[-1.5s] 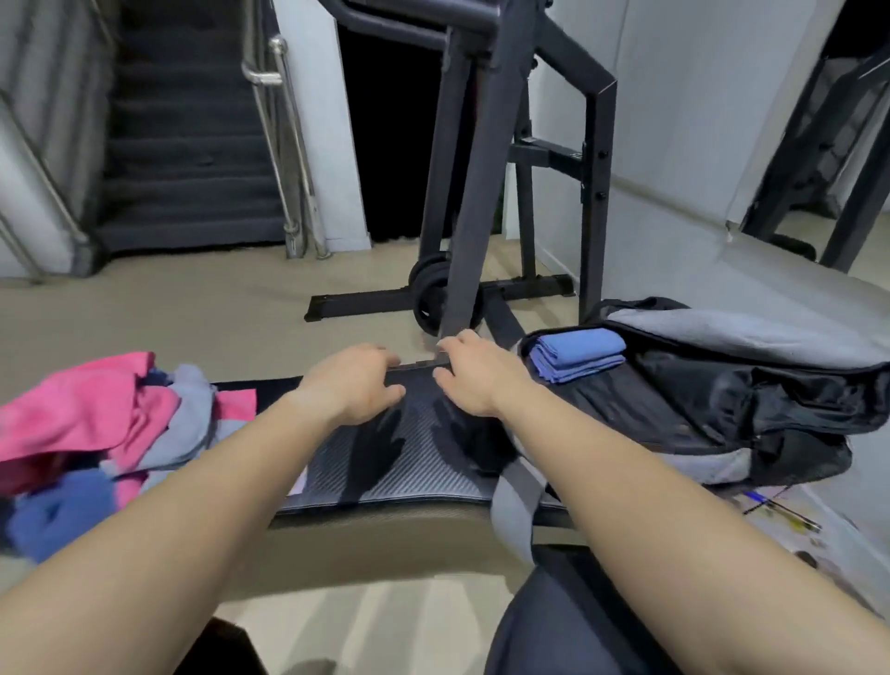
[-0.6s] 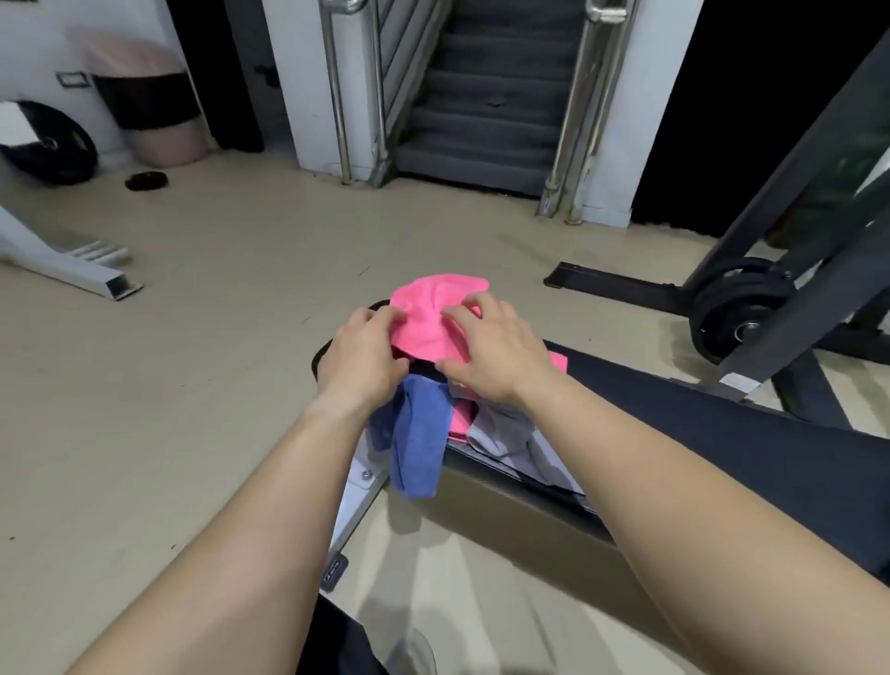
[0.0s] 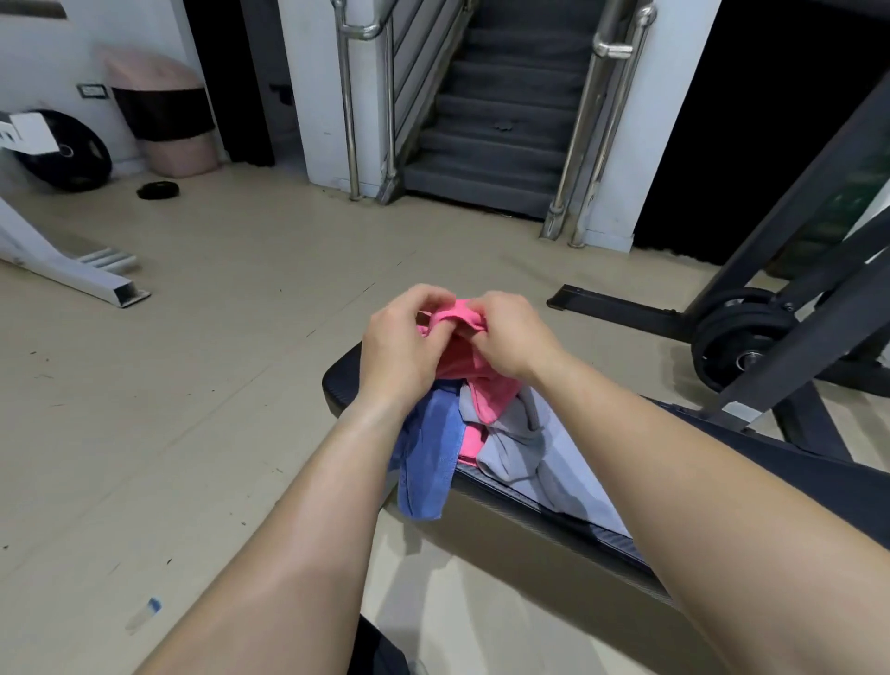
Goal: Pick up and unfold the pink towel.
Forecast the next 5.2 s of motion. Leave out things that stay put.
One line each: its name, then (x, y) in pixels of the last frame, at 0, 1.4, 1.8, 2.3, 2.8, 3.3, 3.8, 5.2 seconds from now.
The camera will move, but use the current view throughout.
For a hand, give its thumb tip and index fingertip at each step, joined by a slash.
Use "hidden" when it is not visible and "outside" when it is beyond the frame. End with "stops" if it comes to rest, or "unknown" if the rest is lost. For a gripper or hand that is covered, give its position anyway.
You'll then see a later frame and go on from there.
pink towel: (466, 355) (690, 473) (696, 495) (706, 480) (691, 467) (686, 470) (680, 476) (677, 462)
left hand: (455, 320)/(456, 301) (718, 461)/(719, 466) (747, 484)/(742, 488) (705, 462)/(702, 464) (655, 438)/(656, 444) (694, 455)/(699, 456) (702, 460)/(710, 432) (634, 404)/(627, 408)
right hand: (464, 325)/(461, 331) (810, 496)/(846, 535) (764, 491)/(754, 437) (832, 473)/(838, 492) (868, 478)/(850, 472) (764, 471)/(767, 481) (741, 460)/(744, 469) (850, 502)/(837, 493)

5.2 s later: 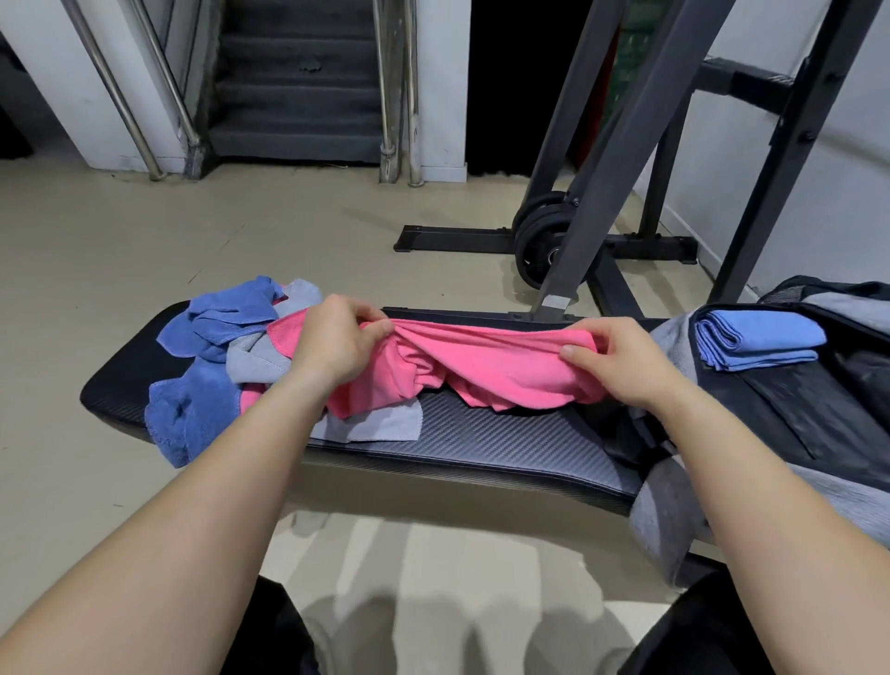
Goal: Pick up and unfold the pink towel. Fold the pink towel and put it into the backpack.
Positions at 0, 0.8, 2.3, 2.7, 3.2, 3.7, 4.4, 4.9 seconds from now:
pink towel: (452, 362) (474, 376) (575, 335) (552, 361) (536, 313) (516, 260) (502, 348) (503, 399)
left hand: (389, 322)/(387, 328) (457, 378)/(477, 366) (472, 377)/(449, 382) (440, 362)/(453, 344) (403, 217)/(413, 218) (341, 59)/(353, 57) (393, 234)/(397, 235) (384, 363)/(387, 358)
right hand: (562, 350)/(554, 347) (490, 361)/(493, 359) (656, 152)/(642, 159) (663, 261)/(654, 266) (724, 192)/(718, 204) (801, 101)/(777, 127) (633, 247)/(623, 253) (614, 323)/(617, 358)

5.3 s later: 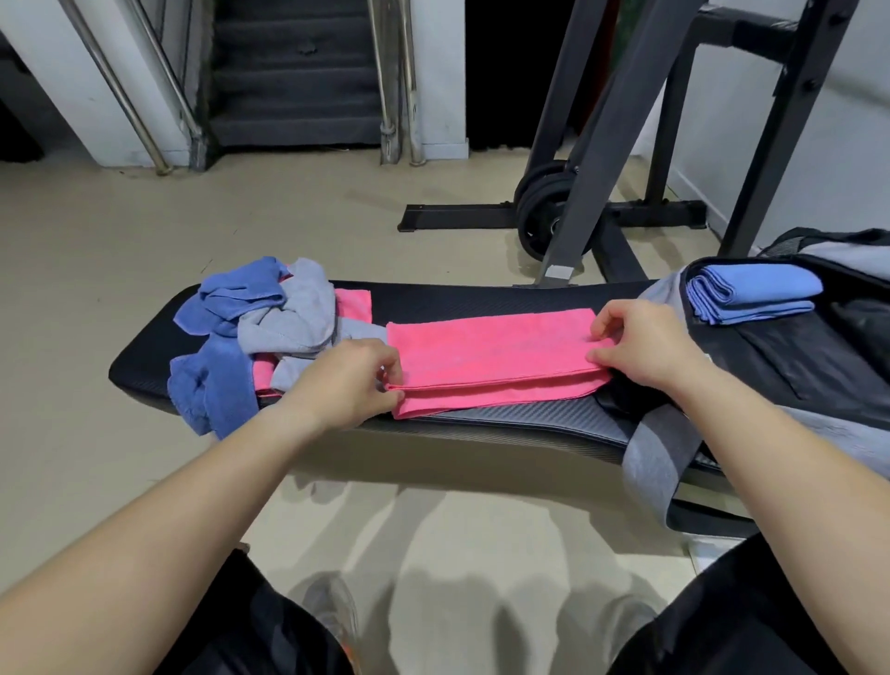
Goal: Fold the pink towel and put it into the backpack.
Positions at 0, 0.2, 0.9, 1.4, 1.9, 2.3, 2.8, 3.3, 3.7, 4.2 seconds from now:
pink towel: (495, 359) (494, 361) (487, 358) (491, 362) (480, 363) (479, 360) (448, 339) (515, 347) (511, 346) (504, 351)
left hand: (396, 395)/(390, 392) (399, 408)/(392, 403) (475, 338)/(468, 311) (448, 353)/(434, 320) (408, 354)/(384, 339) (404, 347)/(392, 311) (380, 294)/(360, 260) (499, 300)/(506, 287) (556, 325)/(558, 321) (503, 334)/(496, 302)
right hand: (589, 358)/(596, 340) (589, 369)/(591, 353) (494, 340)/(495, 311) (531, 347)/(550, 311) (503, 370)/(495, 332) (503, 371)/(495, 333) (454, 361)/(454, 325) (556, 358)/(558, 325) (561, 366)/(560, 336) (511, 334)/(512, 301)

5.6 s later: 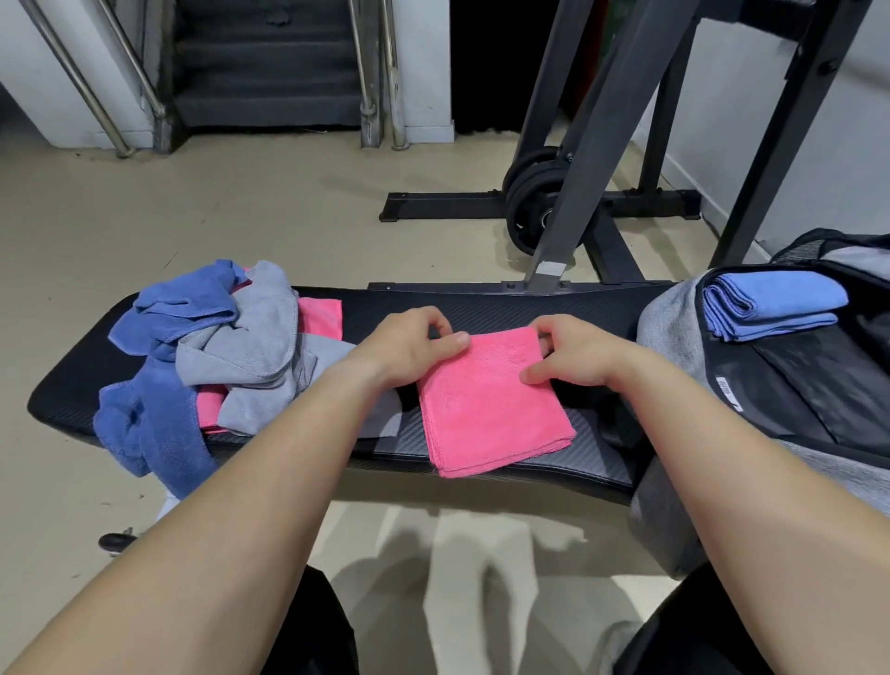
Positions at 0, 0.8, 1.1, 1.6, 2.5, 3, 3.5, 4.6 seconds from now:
pink towel: (491, 401) (493, 401) (498, 426) (504, 434) (491, 424) (503, 439) (758, 408) (864, 358)
left hand: (470, 341)/(451, 342) (432, 381)/(441, 365) (436, 427)/(445, 415) (475, 385)/(460, 396) (479, 390)/(471, 352) (491, 415)/(472, 389) (683, 379)/(647, 330) (806, 334)/(782, 292)
right hand: (522, 383)/(527, 358) (548, 378)/(544, 362) (560, 404)/(553, 398) (503, 423)/(541, 401) (502, 387)/(501, 349) (508, 426)/(511, 389) (738, 393)/(762, 352) (809, 397)/(793, 343)

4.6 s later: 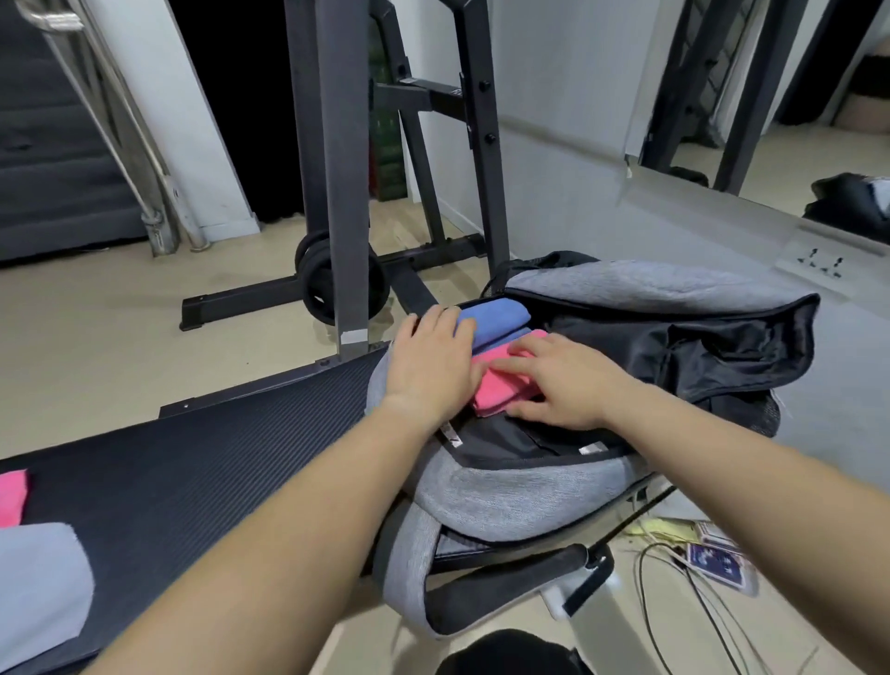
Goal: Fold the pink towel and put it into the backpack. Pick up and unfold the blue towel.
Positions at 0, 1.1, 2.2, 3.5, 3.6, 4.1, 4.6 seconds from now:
pink towel: (503, 374) (506, 365) (510, 356) stops
left hand: (487, 359)/(466, 327) (500, 371)/(478, 330) outside outside outside unknown
right hand: (509, 411)/(493, 365) (500, 376)/(507, 357) (10, 528)/(36, 468) outside outside outside outside

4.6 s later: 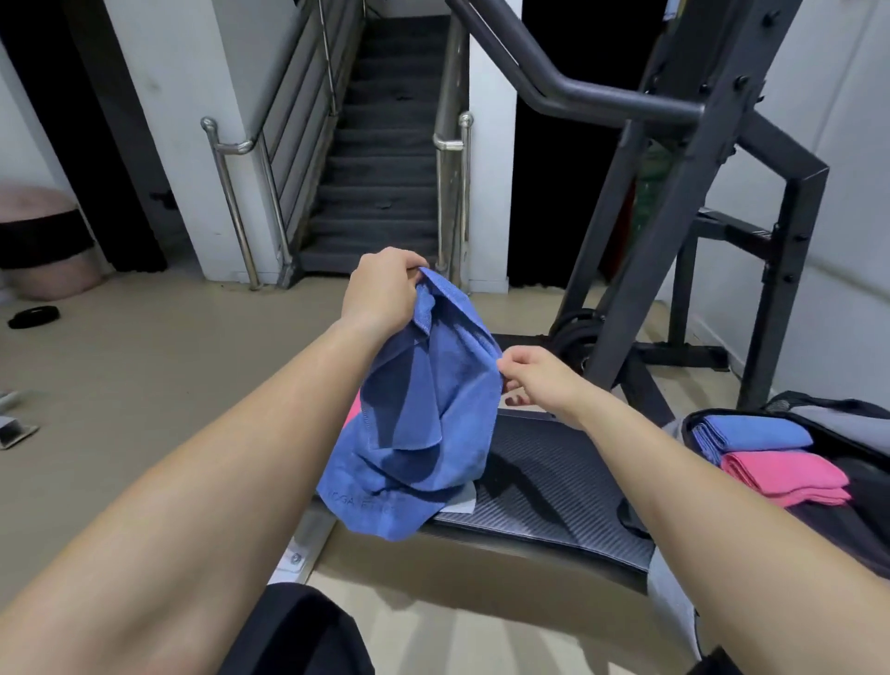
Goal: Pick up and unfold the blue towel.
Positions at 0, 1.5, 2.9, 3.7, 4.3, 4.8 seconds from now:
blue towel: (421, 411) (498, 391) (536, 465) (546, 461) (534, 474) (540, 471)
left hand: (405, 273)/(427, 281) (421, 277)/(423, 277) (538, 455)/(539, 442) (483, 432)/(482, 427) (504, 466)/(519, 458) (534, 462)/(523, 466)
right hand: (499, 366)/(501, 379) (563, 365)/(583, 381) (536, 447)/(540, 463) (596, 444)/(604, 450) (538, 458)/(535, 459) (545, 464)/(544, 457)

